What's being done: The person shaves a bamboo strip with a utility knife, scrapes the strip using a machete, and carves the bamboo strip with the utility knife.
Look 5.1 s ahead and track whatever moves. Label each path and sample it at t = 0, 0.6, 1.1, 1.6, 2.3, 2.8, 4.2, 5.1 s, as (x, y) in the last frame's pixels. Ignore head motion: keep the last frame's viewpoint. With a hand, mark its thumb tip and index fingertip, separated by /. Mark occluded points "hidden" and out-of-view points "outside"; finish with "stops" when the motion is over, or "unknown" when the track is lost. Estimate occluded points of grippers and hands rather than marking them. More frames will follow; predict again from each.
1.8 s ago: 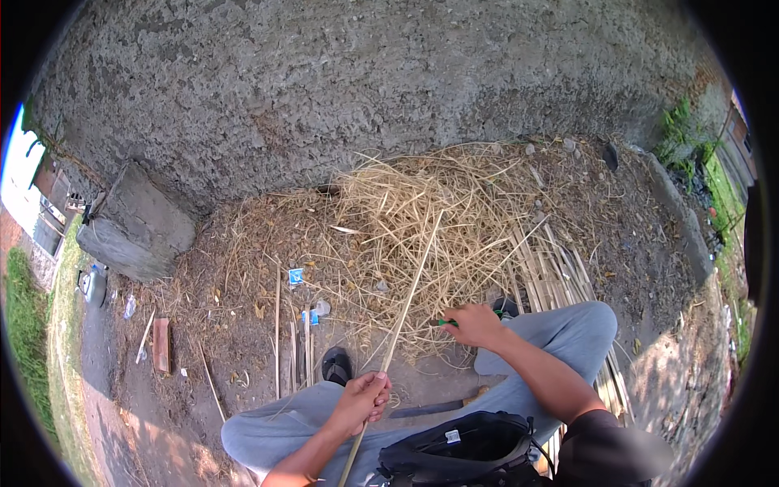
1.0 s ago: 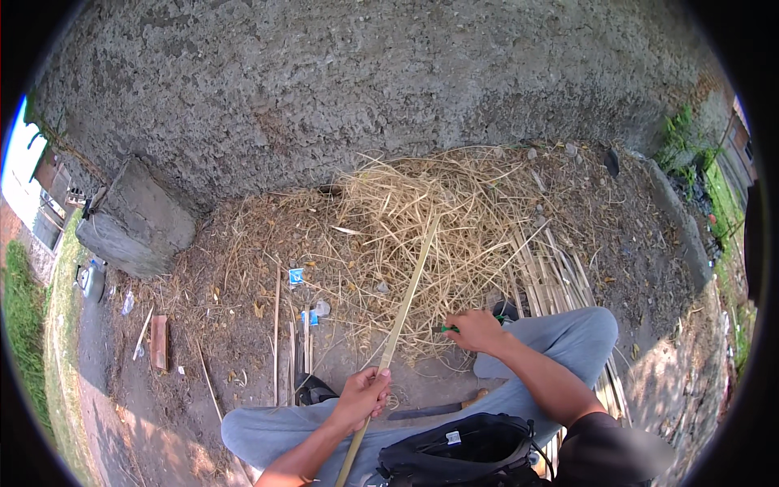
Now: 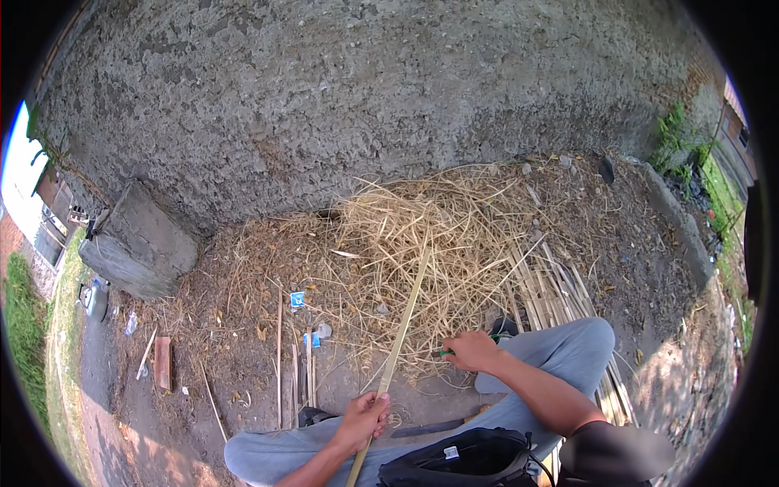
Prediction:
long bamboo strip: (389, 366) (390, 371) (391, 373) (386, 370) (386, 366) (363, 351) (361, 354) (389, 372)
green utility knife: (446, 353) (446, 354) (449, 350) (411, 368) (402, 358) (378, 338) hidden (440, 358)
left hand: (388, 398)/(387, 406) (389, 400)/(388, 407) (388, 397)/(390, 407) (378, 384)/(390, 398) (373, 389)/(382, 408) (352, 377)/(365, 400) (349, 388)/(359, 408) (389, 403)/(381, 403)
right hand: (446, 359)/(450, 349) (448, 360)/(449, 351) (447, 358)/(449, 348) (408, 374)/(414, 367) (404, 367)/(408, 361) (376, 345)/(382, 338) (472, 295)/(481, 293) (443, 366)/(440, 355)

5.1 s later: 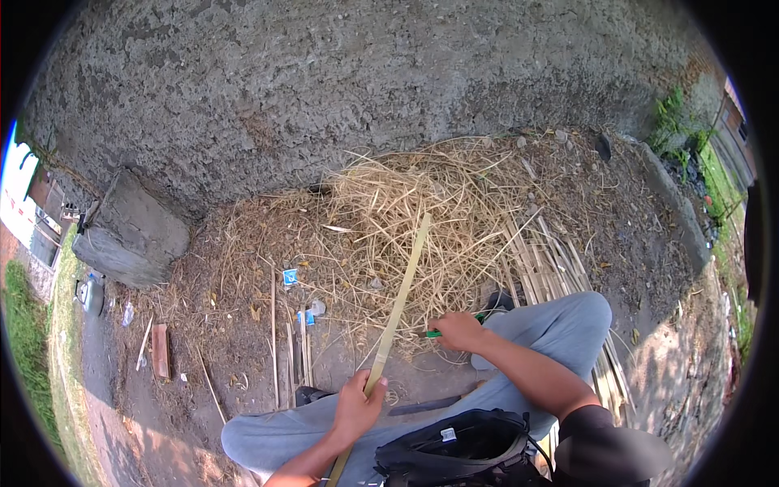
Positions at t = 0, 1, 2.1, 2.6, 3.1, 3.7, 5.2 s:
green utility knife: (436, 334) (434, 338) (439, 319) (436, 324) (440, 309) (409, 322) (415, 319)
left hand: (384, 381)/(376, 381) (386, 385)/(380, 384) (395, 390)/(387, 388) (389, 381)/(396, 378) (378, 348)/(392, 351) (377, 346)/(393, 350) (385, 362)/(389, 375)
right hand: (439, 341)/(436, 330) (436, 346)/(432, 335) (441, 325)/(440, 315) (440, 331)/(436, 319) (440, 317)/(439, 305) (409, 325)/(411, 318) (415, 324)/(420, 318)

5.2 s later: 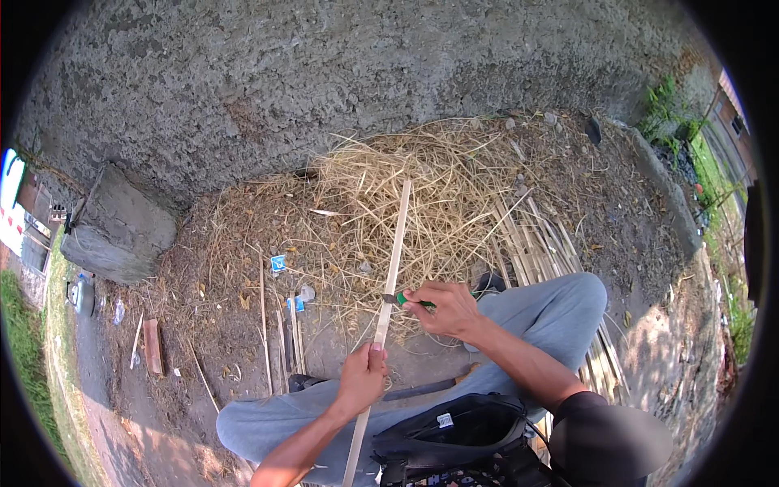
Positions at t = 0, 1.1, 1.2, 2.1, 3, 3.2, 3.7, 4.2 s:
long bamboo strip: (381, 331) (381, 353) (385, 350) (356, 327) (373, 330) (372, 329) (376, 330) (397, 342)
green utility knife: (408, 301) (441, 249) (444, 245) (409, 287) (388, 321) (384, 315) (398, 292) (448, 243)
left hand: (379, 346)/(383, 360) (371, 383)/(374, 398) (371, 384)/(374, 399) (353, 346)/(362, 357) (371, 351)/(370, 348) (370, 352)/(369, 351) (373, 363)/(370, 365) (375, 394)/(373, 394)
right hand: (409, 306)/(413, 300) (446, 249)/(447, 248) (452, 245)/(452, 245) (402, 291)/(408, 288) (387, 328)/(390, 321) (387, 321)/(389, 315) (397, 295)/(399, 289) (442, 245)/(445, 244)

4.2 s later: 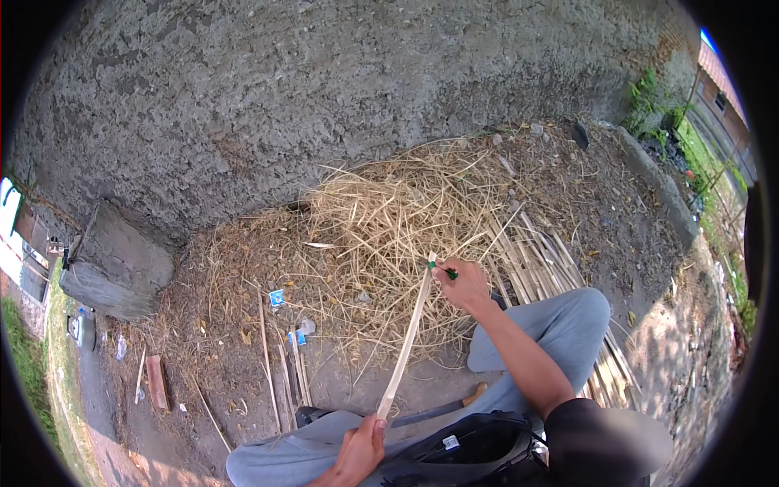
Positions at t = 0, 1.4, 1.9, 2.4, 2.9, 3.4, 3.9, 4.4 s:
long bamboo strip: (398, 371) (362, 363) (364, 361) (366, 360) (367, 363) (370, 355) (378, 354) (386, 354)
green utility knife: (442, 269) (381, 351) (382, 353) (380, 360) (383, 367) (393, 368) (406, 320) (423, 304)
left hand: (381, 424)/(379, 424) (360, 381)/(371, 387) (358, 378)/(371, 390) (360, 378)/(372, 395) (358, 386)/(372, 403) (340, 385)/(378, 400) (358, 376)/(387, 386) (371, 377)/(394, 387)
right hand: (435, 272)/(439, 270) (379, 359)/(381, 351) (382, 362)/(381, 353) (385, 368)/(382, 358) (381, 375)/(383, 367) (392, 377)/(394, 366) (407, 325)/(405, 323) (423, 307)/(422, 304)

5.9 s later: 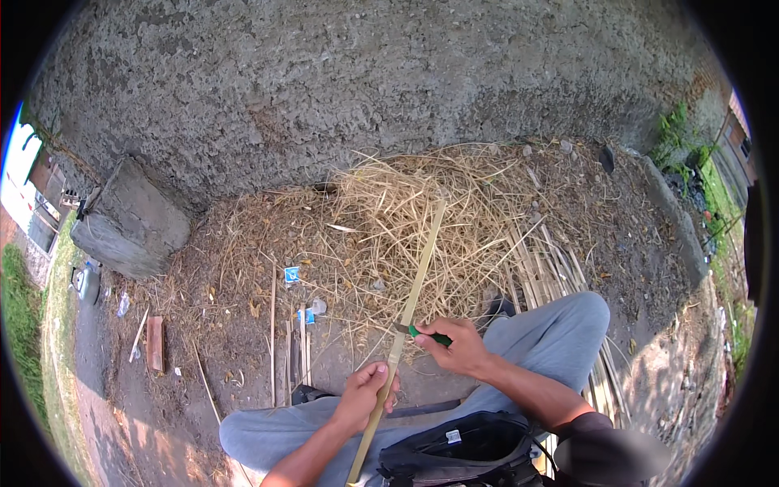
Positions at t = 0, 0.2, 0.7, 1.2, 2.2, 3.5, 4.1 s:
long bamboo strip: (398, 345) (390, 347) (392, 352) (413, 357) (386, 343) (378, 349) (391, 346)
green utility knife: (422, 334) (408, 348) (411, 336) (461, 273) (398, 358) (418, 329) (405, 353)
left hand: (382, 364)/(393, 370) (379, 362)/(391, 373) (381, 368)/(390, 383) (386, 393)/(392, 410) (371, 366)/(383, 381) (368, 374)/(377, 379) (377, 368)/(393, 369)
right hand: (418, 341)/(423, 332) (411, 353)/(414, 346) (410, 342)/(414, 336) (455, 281)/(460, 279) (399, 366)/(402, 358) (414, 334)/(418, 328) (407, 360)/(410, 352)

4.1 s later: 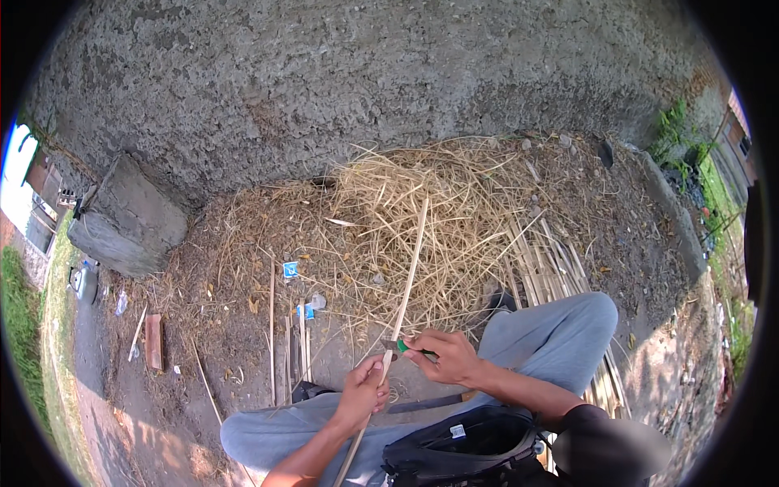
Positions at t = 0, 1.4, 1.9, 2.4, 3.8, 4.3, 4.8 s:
long bamboo strip: (393, 341) (412, 364) (390, 353) (349, 346) (468, 180) (459, 183) (457, 169)
green utility knife: (408, 348) (467, 271) (470, 272) (475, 273) (463, 282) (460, 282) (439, 302)
left hand: (379, 364)/(395, 365) (385, 406)/(401, 406) (372, 384)/(380, 376) (336, 364)/(342, 339) (408, 318)/(430, 321) (413, 330)/(425, 336) (399, 336)/(413, 351)
right hand: (410, 355)/(412, 347) (469, 269)/(473, 269) (457, 318)/(462, 313) (470, 284)/(475, 263) (437, 282)/(441, 285) (433, 283)/(437, 287) (430, 310)/(436, 291)

